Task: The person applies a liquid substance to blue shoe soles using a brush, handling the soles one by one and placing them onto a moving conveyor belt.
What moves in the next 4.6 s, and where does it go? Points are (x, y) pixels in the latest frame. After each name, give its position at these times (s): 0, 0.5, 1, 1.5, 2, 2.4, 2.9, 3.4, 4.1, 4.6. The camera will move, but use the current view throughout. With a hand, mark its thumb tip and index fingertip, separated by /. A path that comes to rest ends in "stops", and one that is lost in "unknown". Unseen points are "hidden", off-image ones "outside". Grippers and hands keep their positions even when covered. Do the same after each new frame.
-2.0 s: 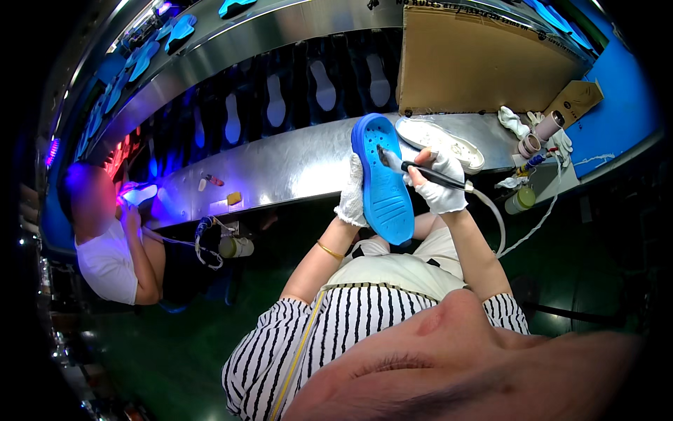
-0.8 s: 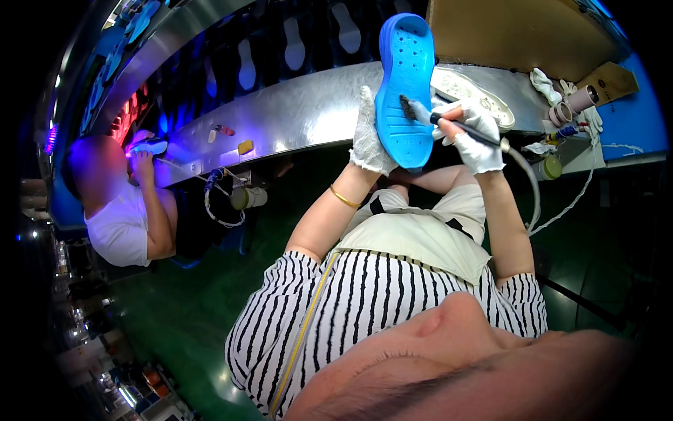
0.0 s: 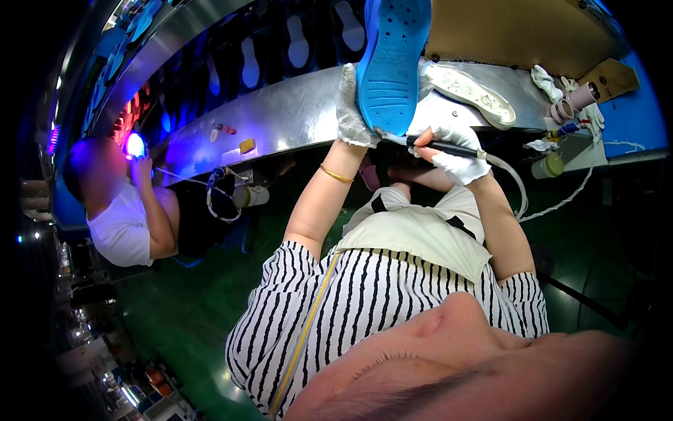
black-handled brush with hose: (434, 144) (441, 150) (441, 128) (465, 128) (455, 127) (453, 124) (467, 96) (470, 94) (537, 113) (500, 110)
blue shoe sole: (392, 58) (402, 61) (428, 95) (431, 97) (416, 80) (407, 83) (426, 89) (413, 62) outside outside
left hand: (342, 66)/(391, 57) (348, 52)/(412, 52) (406, 65)/(427, 83) (405, 66)/(432, 87) (377, 65)/(418, 68) (368, 73)/(412, 73) (390, 79)/(426, 81) (379, 50)/(413, 54) unknown
right hand: (422, 153)/(420, 147) (434, 162)/(435, 154) (425, 144)/(423, 138) (451, 141)/(449, 133) (438, 122)/(436, 120) (434, 120)/(432, 118) (444, 81)/(446, 82) (453, 98)/(457, 89) (523, 111)/(532, 107) (490, 110)/(497, 104)

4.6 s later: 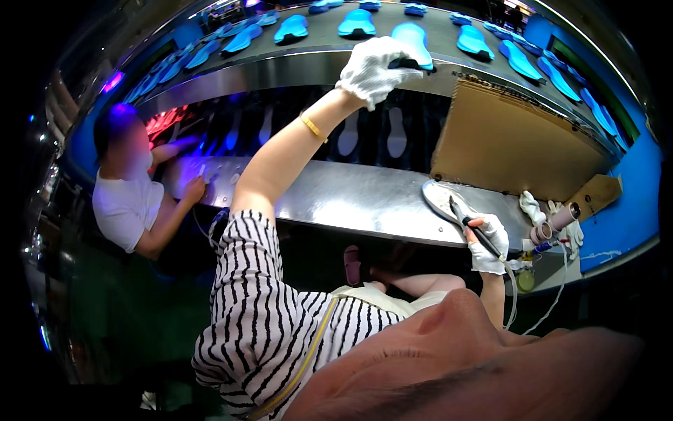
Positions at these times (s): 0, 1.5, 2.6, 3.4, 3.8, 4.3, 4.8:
black-handled brush with hose: (475, 229) (407, 241) (411, 246) (416, 240) (417, 234) (429, 235) (439, 227)
blue shoe sole: (411, 45) (379, 240) (373, 198) (401, 190) (404, 200) (393, 183) (383, 221)
left hand: (414, 72)/(412, 60) (360, 188)/(397, 197) (340, 187)/(394, 186) (375, 186)/(415, 189) (412, 176)/(415, 187) (391, 155)/(401, 173) (370, 196)/(400, 208)
right hand: (467, 229)/(473, 224) (395, 244)/(401, 236) (396, 251)/(399, 245) (406, 251)/(409, 247) (409, 246)/(409, 241) (422, 240)/(422, 238) (428, 224)/(437, 218)

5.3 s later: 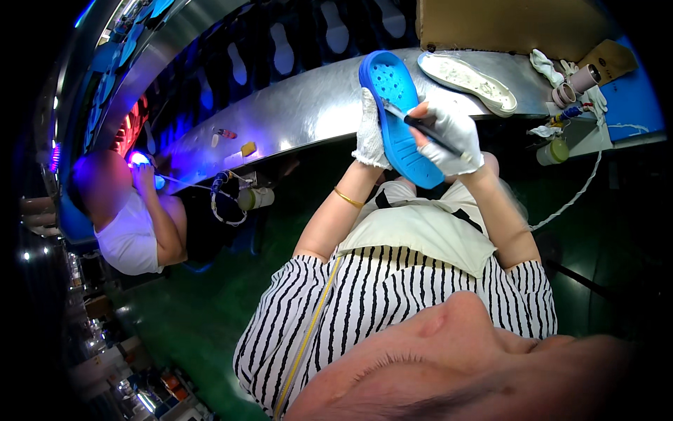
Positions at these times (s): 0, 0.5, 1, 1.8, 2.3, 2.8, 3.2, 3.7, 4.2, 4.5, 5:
black-handled brush with hose: (423, 128) (428, 142) (422, 146) (427, 143) (430, 136) (445, 123) (448, 132) (425, 142) (440, 96) (442, 85) (480, 72)
blue shoe sole: (397, 121) (377, 105) (377, 77) (375, 63) (400, 65) (432, 92) (425, 72) (401, 79) (401, 82) (398, 71) (399, 53)
left hand: (360, 91)/(399, 85) (328, 84)/(378, 73) (330, 91)/(383, 70) (323, 67)/(373, 54) (354, 50)/(395, 56) (411, 66)/(424, 83) (378, 53)/(429, 62) (361, 80)/(401, 72) (373, 76)/(408, 71) (365, 62)/(402, 58) (362, 38)/(409, 42)
right hand: (416, 132)/(416, 118) (413, 149)/(413, 133) (413, 149)/(413, 141) (418, 155)/(418, 146) (423, 143)/(419, 137) (439, 134)/(438, 130) (433, 139)/(437, 130) (409, 138)/(414, 133) (428, 88)/(427, 88) (430, 86)/(432, 75) (464, 75)/(466, 64)

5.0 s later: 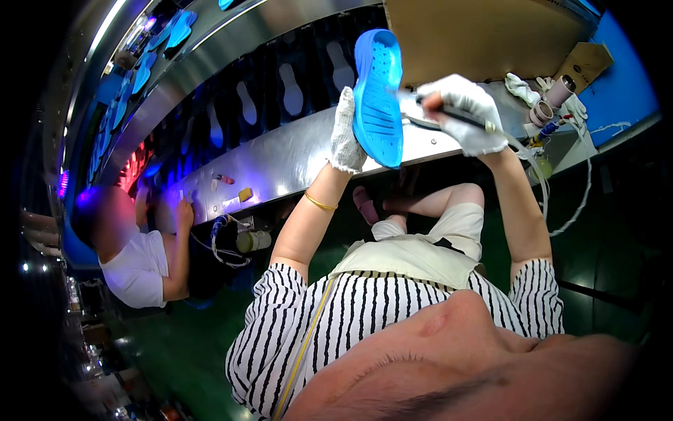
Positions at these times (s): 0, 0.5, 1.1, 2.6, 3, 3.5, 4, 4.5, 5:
black-handled brush with hose: (447, 109) (515, 115) (457, 142) (388, 177) (400, 197) (397, 192) (393, 177) (396, 176) (383, 163)
blue shoe sole: (377, 99) outside outside hidden hidden hidden hidden hidden hidden
blue shoe sole: hidden hidden outside (367, 183) (365, 192) (345, 153) (313, 137) (352, 133) (351, 135)
left hand: (342, 88)/(386, 87) outside outside (318, 156)/(362, 139) (315, 162)/(367, 150) (303, 160)/(368, 137) (270, 160)/(333, 112) (315, 135)/(370, 120) (348, 104)/(363, 114)
right hand: (433, 114)/(433, 104) (489, 114)/(502, 107) (443, 143)/(452, 135) (375, 182)/(377, 170) (388, 202)/(392, 192) (387, 196)/(388, 191) (385, 185)/(387, 177) (391, 190)/(388, 184) (388, 174)/(383, 172)

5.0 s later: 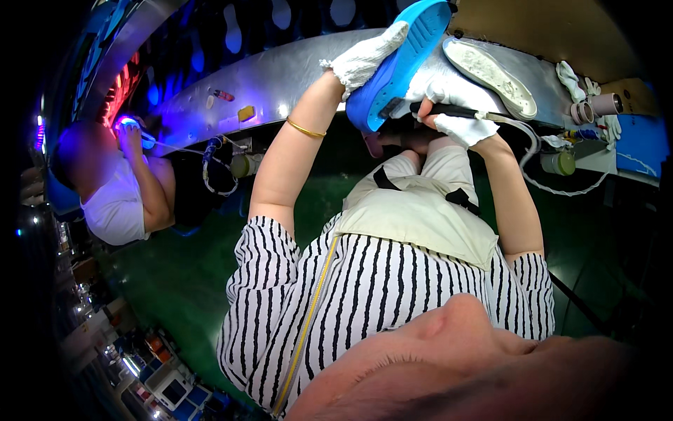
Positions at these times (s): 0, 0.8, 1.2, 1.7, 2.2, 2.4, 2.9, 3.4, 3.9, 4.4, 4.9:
black-handled brush with hose: (435, 109) (465, 103) (450, 116) (435, 126) (456, 108) (437, 134) (443, 122) (444, 152) (437, 124) (470, 111) (447, 140)
blue shoe sole: (400, 65) (364, 82) (410, 115) (391, 87) (396, 66) (385, 53) (378, 44) (376, 39) (421, 52) (440, 79) (415, 51)
left hand: (409, 31)/(416, 47) (335, 52)/(387, 58) (372, 82)/(414, 78) (349, 60)/(397, 54) (339, 69)/(402, 52) (332, 60)/(391, 40) (313, 54)/(379, 24) (320, 32)/(386, 15) (380, 21)/(417, 41) (423, 40)/(433, 62) (369, 39)/(416, 42)
right hand: (437, 122)/(433, 119) (452, 103)/(461, 94) (432, 110)/(441, 95) (420, 129)/(423, 114) (441, 112)/(448, 104) (422, 134)/(425, 125) (422, 131)/(424, 121) (427, 158)/(431, 148) (430, 133)/(429, 127) (453, 122)/(453, 118) (431, 137)/(436, 128)

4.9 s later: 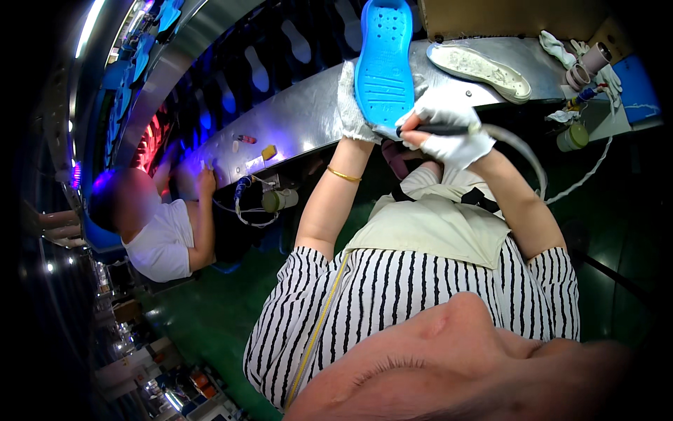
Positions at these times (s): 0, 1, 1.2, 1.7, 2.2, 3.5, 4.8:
black-handled brush with hose: (425, 131) (442, 85) (448, 52) (513, 74) (490, 72) (423, 131) (426, 130)
blue shoe sole: (385, 65) (377, 58) (380, 30) outside hidden hidden hidden
blue shoe sole: hidden hidden hidden outside outside (389, 133) (327, 82)
left hand: (344, 67)/(384, 58) (337, 56)/(384, 52) (331, 23)/(382, 21) outside outside (329, 98)/(388, 84) (288, 108)/(348, 55)
right hand: (409, 133)/(411, 124) (430, 94)/(427, 85) (441, 56)/(436, 50) (487, 73)/(498, 68) (471, 74)/(478, 63) (405, 142)/(407, 128) (415, 137)/(416, 128)

